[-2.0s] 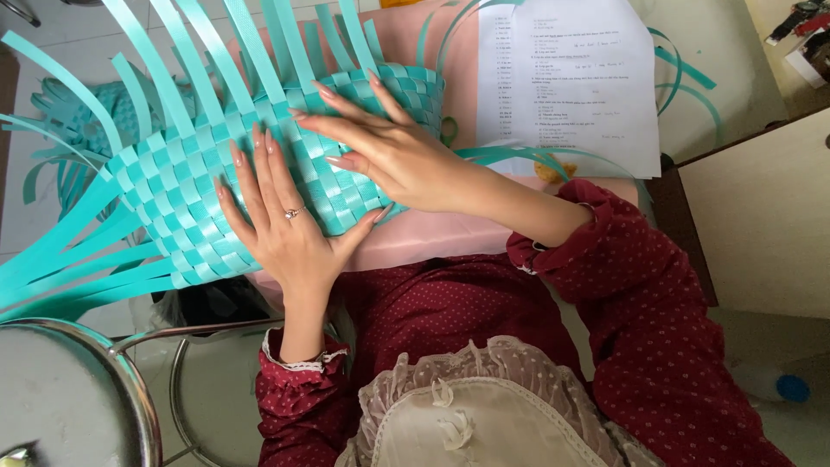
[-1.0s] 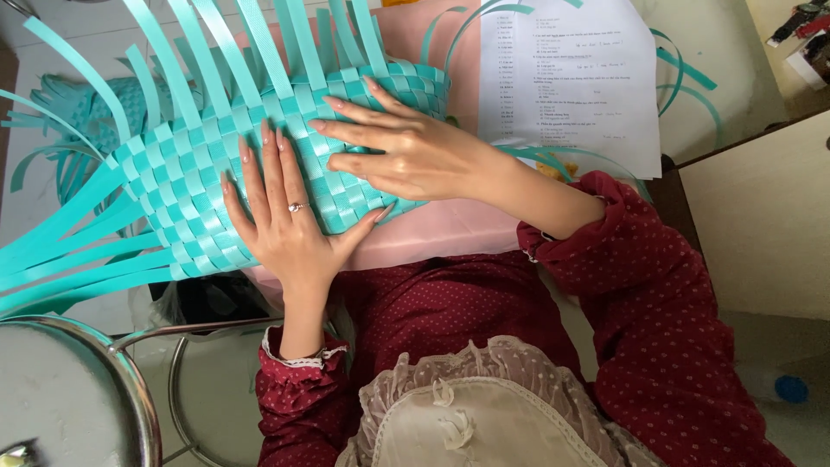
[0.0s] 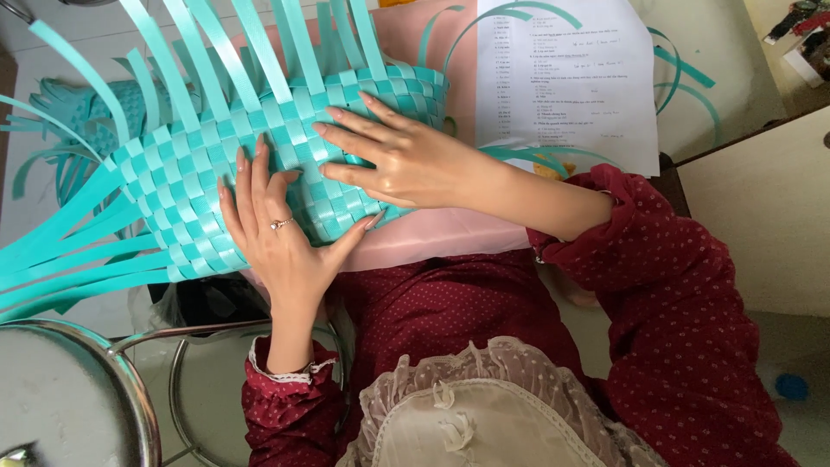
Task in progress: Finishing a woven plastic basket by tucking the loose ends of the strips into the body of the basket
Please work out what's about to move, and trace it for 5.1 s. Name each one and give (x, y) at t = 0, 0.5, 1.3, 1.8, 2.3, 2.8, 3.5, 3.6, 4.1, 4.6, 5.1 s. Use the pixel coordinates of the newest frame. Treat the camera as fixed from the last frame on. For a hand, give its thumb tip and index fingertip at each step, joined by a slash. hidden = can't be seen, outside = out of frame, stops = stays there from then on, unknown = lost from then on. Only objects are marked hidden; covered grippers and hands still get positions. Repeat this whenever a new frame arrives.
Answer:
left hand: (379, 203)/(292, 167) (388, 209)/(288, 144) (385, 207)/(270, 153) (386, 207)/(285, 156) (384, 200)/(265, 164) (384, 197)/(239, 175) (382, 193)/(233, 168) (382, 193)/(236, 168) (385, 196)/(237, 170) (383, 191)/(237, 164) (385, 191)/(235, 162)
right hand: (366, 177)/(328, 162) (338, 157)/(350, 150) (335, 156)/(332, 114) (311, 176)/(313, 160) (300, 185)/(325, 166) (300, 169)/(327, 161) (303, 166)/(325, 154) (309, 156)/(329, 149) (318, 161)/(336, 150) (313, 159)/(274, 75) (312, 160)/(316, 151)

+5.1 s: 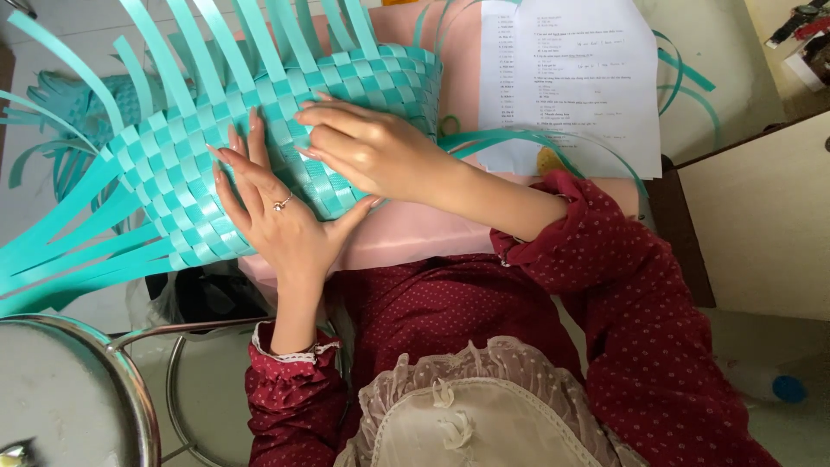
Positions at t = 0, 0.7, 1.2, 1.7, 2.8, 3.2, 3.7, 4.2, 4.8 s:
turquoise woven plastic basket: (272, 156) (270, 155) (267, 156) (266, 155) (299, 151) (312, 146) stops
left hand: (386, 183)/(234, 150) (377, 179)/(241, 148) (378, 183)/(242, 147) (378, 182)/(236, 148) (233, 54)/(240, 43) (257, 11)/(281, 26) (271, 34)/(288, 25) (278, 35)/(300, 52) (281, 39)/(301, 58)
right hand: (313, 150)/(316, 141) (313, 138)/(313, 134) (317, 134)/(290, 105) (305, 140)/(321, 136) (325, 155)/(345, 148) (347, 151)/(349, 101) (355, 155)/(354, 39) (357, 138)/(348, 48) (349, 148)/(347, 50)

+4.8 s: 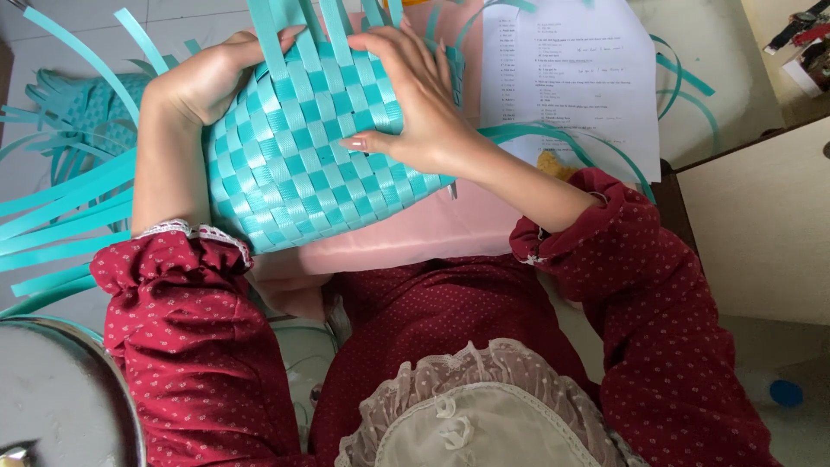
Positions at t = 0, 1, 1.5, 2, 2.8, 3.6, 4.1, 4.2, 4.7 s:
turquoise woven plastic basket: (318, 136) (319, 138) (321, 136) (321, 136) (318, 136) (318, 137) (317, 138) (316, 139) (333, 106)
bitten yellow cookie: (554, 163) (554, 163) (554, 163) (554, 163) (554, 163) (554, 163) (554, 163) (554, 163) (578, 162)
left hand: (288, 34)/(307, 54) (284, 49)/(301, 52) (288, 47)/(293, 69) (286, 42)/(298, 58) (285, 40)/(291, 69) (282, 45)/(290, 71) (277, 40)/(293, 50) (276, 37)/(286, 47) (293, 110)/(221, 37)
right hand: (353, 145)/(354, 46) (348, 141)/(378, 143) (354, 146)/(375, 139) (352, 153)/(357, 140) (355, 142)/(350, 101) (320, 159)/(342, 40) (322, 116)/(339, 47) (351, 124)/(371, 71) (579, 189)/(603, 161)

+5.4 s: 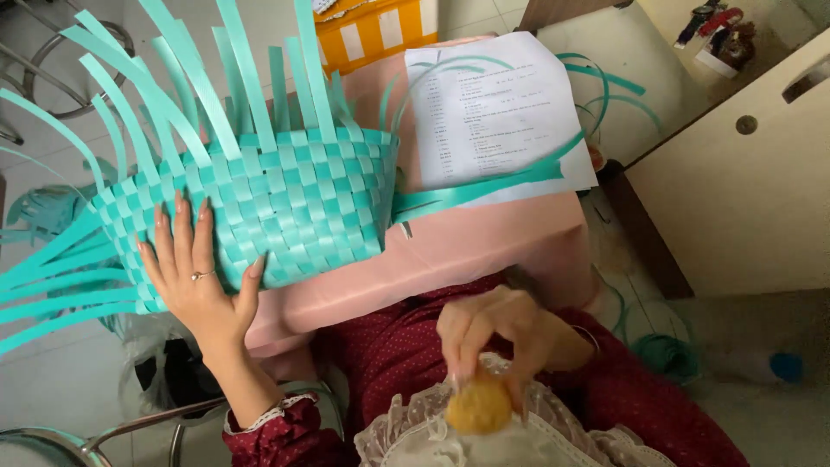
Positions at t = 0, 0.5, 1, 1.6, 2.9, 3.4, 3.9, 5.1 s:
turquoise woven plastic basket: (253, 214) (243, 197) (246, 166) (244, 163) (218, 165) (210, 164) (211, 152) (211, 133)
bitten yellow cookie: (479, 405) hidden hidden hidden (463, 216) (489, 174) stops
left hand: (266, 251)/(207, 206) (241, 255)/(227, 221) (363, 220)/(271, 176) (341, 244)/(233, 222) (326, 254)/(190, 226) (321, 250)/(185, 218) (334, 210)/(184, 202) (311, 195)/(186, 177)
right hand: (515, 407)/(472, 368) outside/(443, 466) outside/(444, 465) outside (461, 232)/(470, 208) (479, 184)/(508, 151) (488, 261)/(492, 254) (368, 358)/(350, 318)

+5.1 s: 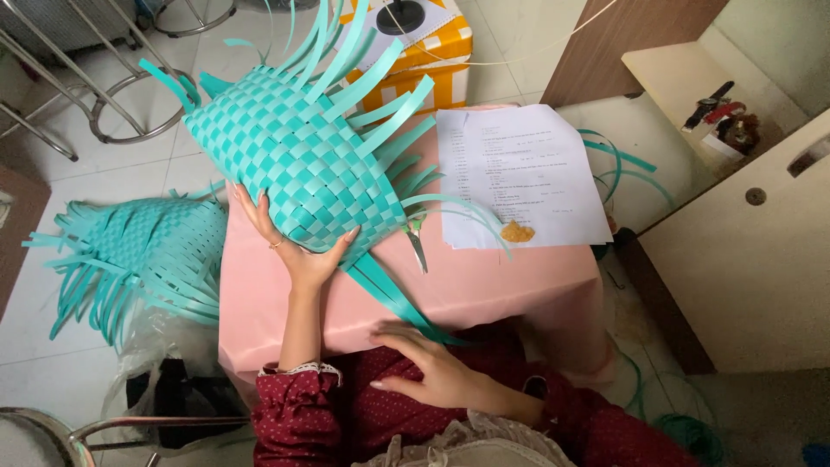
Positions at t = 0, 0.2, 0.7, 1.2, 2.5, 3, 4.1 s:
turquoise woven plastic basket: (292, 162) (292, 163) (298, 160) (300, 156) (346, 152) (335, 153) (338, 156)
left hand: (358, 226)/(265, 193) (362, 226)/(271, 200) (371, 230)/(297, 204) (370, 196)/(302, 163) (375, 167)/(320, 101) (383, 161)/(335, 107) (407, 154)/(368, 104)
right hand: (387, 382)/(376, 340) (392, 345)/(391, 306) (434, 345)/(424, 324) (465, 329)/(444, 323) (581, 348)/(558, 352) (623, 341)/(556, 336) (738, 369)/(681, 329)

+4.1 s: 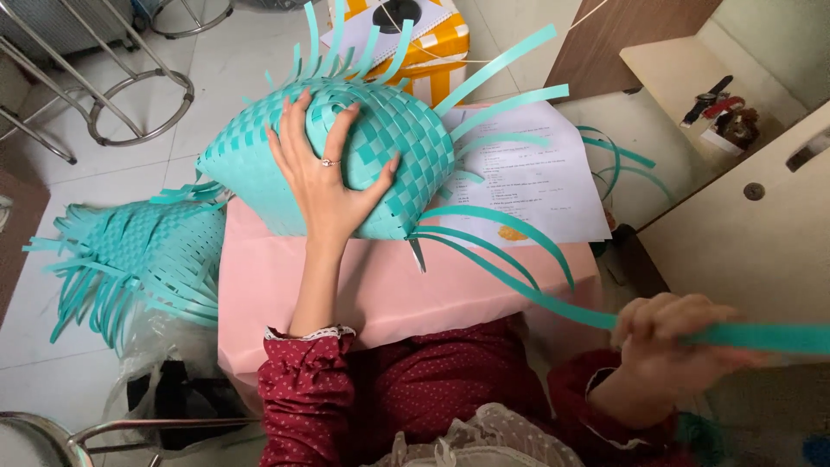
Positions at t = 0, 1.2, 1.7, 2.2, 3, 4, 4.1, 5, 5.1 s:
turquoise woven plastic basket: (331, 158) (327, 168) (322, 165) (249, 167) (201, 157) (218, 203) (223, 205) (237, 204) (236, 204)
left hand: (400, 155)/(359, 106) (410, 165)/(371, 123) (382, 146)/(351, 118) (177, 168)/(139, 146) (273, 265)/(143, 282) (265, 271)/(145, 287) (271, 272)/(155, 290) (280, 273)/(175, 291) (282, 274)/(175, 290)
right hand: (738, 367)/(680, 328) (438, 252)/(435, 271) (427, 250)/(426, 272) (390, 222)/(402, 231) (356, 186)/(356, 198) (407, 220)/(396, 203) (387, 203)/(377, 194) (376, 213)/(375, 212) (378, 212)/(374, 210)

